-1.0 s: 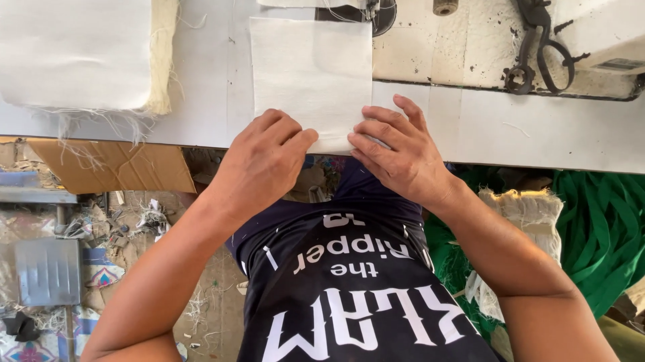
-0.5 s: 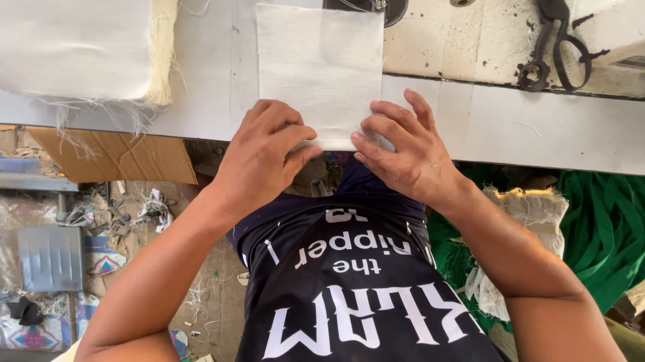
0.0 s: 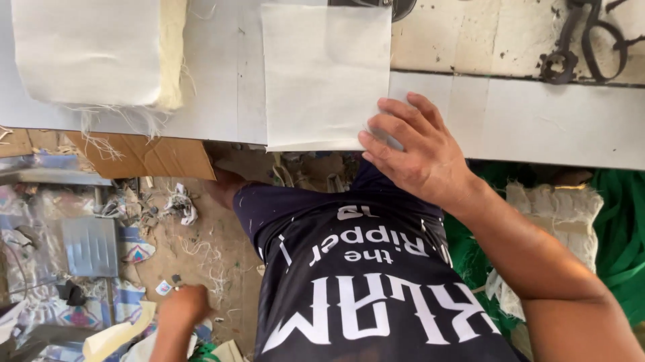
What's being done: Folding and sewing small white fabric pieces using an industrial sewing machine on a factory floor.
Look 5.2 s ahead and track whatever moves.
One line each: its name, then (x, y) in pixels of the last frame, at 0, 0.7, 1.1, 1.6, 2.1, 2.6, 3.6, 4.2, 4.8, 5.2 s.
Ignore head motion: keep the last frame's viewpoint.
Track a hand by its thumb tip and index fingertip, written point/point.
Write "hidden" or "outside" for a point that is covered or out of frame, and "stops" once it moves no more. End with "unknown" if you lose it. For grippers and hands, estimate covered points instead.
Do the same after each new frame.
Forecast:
white fabric square: (328, 77) (327, 88) (328, 83) (328, 82) (310, 89) (315, 92) (316, 53) (318, 46) outside outside
left hand: (204, 279)/(202, 289) (308, 145)/(306, 150) (312, 142)/(301, 147) (312, 138)/(295, 145) (328, 157)/(347, 142) (365, 123)/(360, 106) (373, 78)/(360, 57) (341, 112)/(360, 109) (350, 13)/(368, 17) (110, 56)/(86, 40)
right hand: (362, 151)/(362, 143) (374, 153)/(375, 143) (382, 136)/(395, 143) (379, 132)/(396, 144) (376, 111)/(418, 68) (374, 121)/(384, 70) (379, 77)/(384, 21) (378, 160)/(376, 106) (383, 60)/(386, 10) (390, 53)/(393, 3)

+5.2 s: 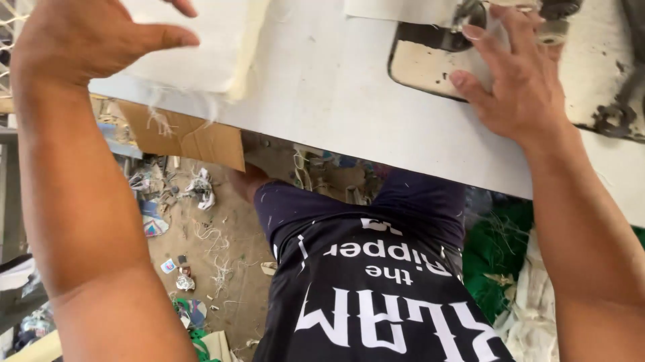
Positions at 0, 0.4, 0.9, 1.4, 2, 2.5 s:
white fabric square: (181, 35) (183, 19) (180, 14) (265, 44) (385, 91) (383, 86)
left hand: (197, 36)/(179, 18) (191, 50)/(186, 44) (191, 50)/(187, 42) (329, 84)/(309, 86) (363, 152)/(367, 146) (358, 140)/(372, 138)
right hand: (454, 75)/(466, 29) (455, 75)/(468, 30) (449, 82)/(464, 36) (454, 82)/(478, 36) (417, 166)/(423, 161) (420, 151)/(422, 145)

